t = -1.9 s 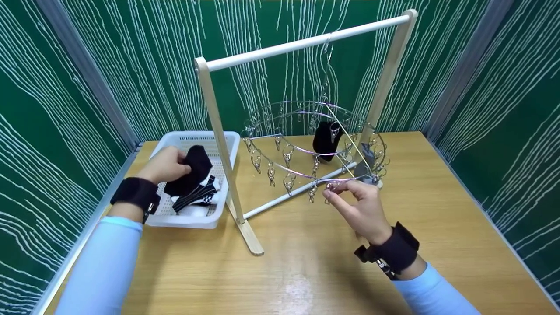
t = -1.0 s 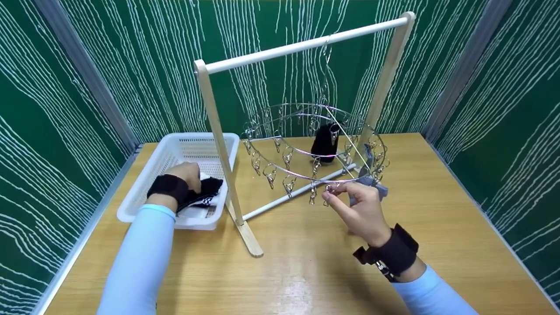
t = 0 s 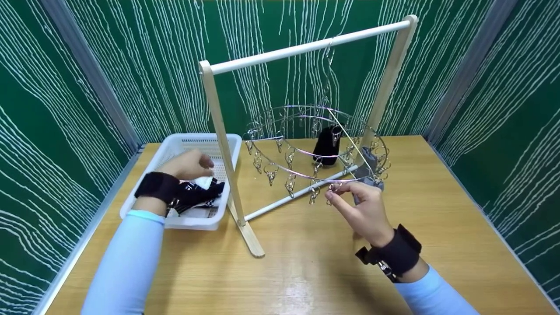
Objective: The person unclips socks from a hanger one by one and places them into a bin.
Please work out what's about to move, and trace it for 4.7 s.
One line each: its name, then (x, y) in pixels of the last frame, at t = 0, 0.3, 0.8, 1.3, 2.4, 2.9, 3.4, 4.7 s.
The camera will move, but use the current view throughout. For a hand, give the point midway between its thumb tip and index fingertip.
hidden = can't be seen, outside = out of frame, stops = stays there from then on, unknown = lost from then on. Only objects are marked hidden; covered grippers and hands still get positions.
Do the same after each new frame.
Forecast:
left hand: (225, 170) (224, 156) (221, 137) (262, 155) (314, 173) (301, 169) (290, 164) (313, 174)
right hand: (339, 192) (341, 191) (340, 192) (341, 192) (331, 197) (339, 194) (372, 173) (368, 179)

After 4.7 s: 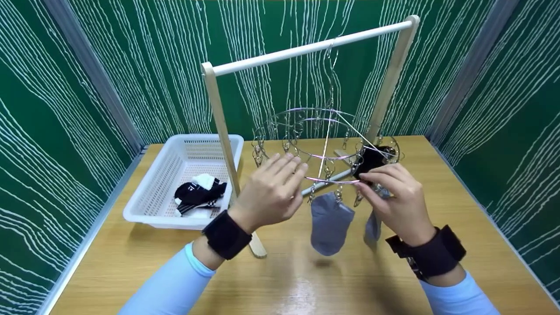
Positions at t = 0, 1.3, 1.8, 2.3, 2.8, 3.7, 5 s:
gray ankle sock: (330, 223) (330, 223) (330, 223) (330, 223) (330, 223) (316, 219) (268, 222)
left hand: (314, 175) (303, 169) (305, 170) (306, 181) (315, 209) (328, 219) (278, 221)
right hand: (369, 180) (334, 193) (329, 194) (327, 193) (329, 194) (333, 193) (339, 194)

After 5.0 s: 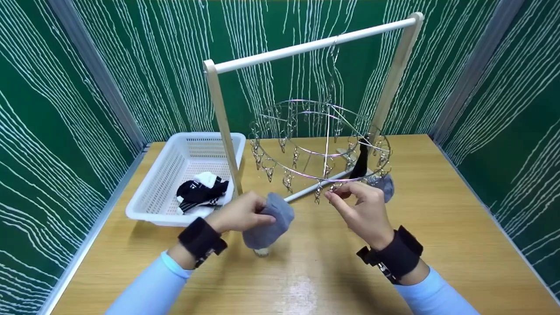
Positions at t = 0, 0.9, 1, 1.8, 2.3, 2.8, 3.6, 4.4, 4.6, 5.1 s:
gray ankle sock: (270, 221) (198, 194) (194, 188) (187, 165) (210, 184) (197, 198) (189, 204) stops
left hand: (280, 220) (214, 190) (211, 181) (197, 161) (214, 185) (222, 188) (230, 145) (257, 152) (289, 160) (322, 179)

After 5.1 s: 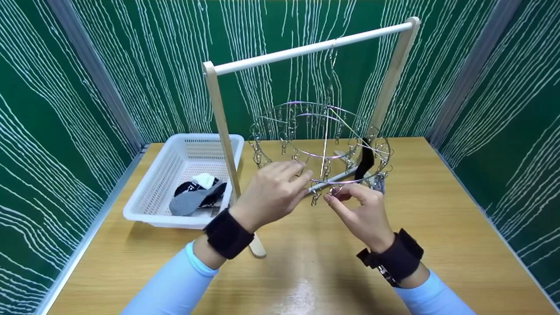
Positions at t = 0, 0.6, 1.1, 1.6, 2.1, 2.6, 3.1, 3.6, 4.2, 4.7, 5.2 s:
left hand: (320, 180) (311, 175) (297, 172) (292, 166) (283, 161) (309, 169) (316, 176) (305, 174) stops
right hand: (340, 194) (335, 196) (363, 180) (391, 166) (382, 171) (374, 175) (361, 180) (365, 179) (341, 196) (329, 192) (328, 198)

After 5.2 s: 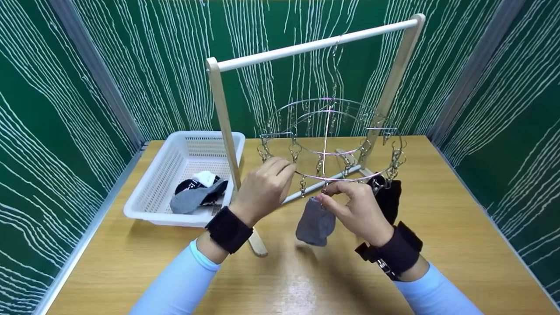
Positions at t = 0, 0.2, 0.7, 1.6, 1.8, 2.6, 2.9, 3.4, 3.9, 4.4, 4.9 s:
gray ankle sock: (315, 221) (315, 221) (315, 221) (318, 215) (317, 215) (287, 230) (268, 226) (224, 210) (193, 182) (187, 174) (199, 189)
left hand: (304, 169) (306, 170) (310, 202) (328, 217) (326, 216) (307, 215) (288, 210) (240, 196) (205, 166) (199, 161) (202, 176)

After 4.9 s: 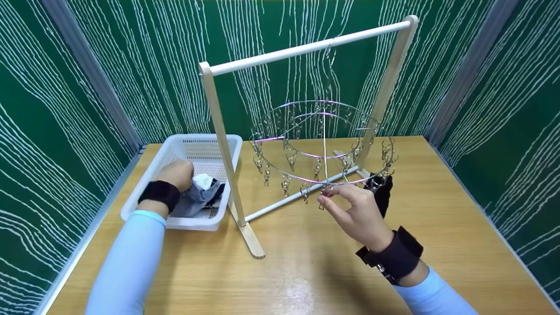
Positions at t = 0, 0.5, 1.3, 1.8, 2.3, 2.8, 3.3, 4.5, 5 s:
gray ankle sock: (196, 192) (202, 203) stops
left hand: (199, 178) (205, 198) (215, 144) (215, 131) (256, 160) (303, 173) (318, 179) (300, 175) (290, 169)
right hand: (332, 196) (332, 196) (334, 195) (334, 195) (333, 196) (331, 198) (329, 197) (364, 180) (387, 163)

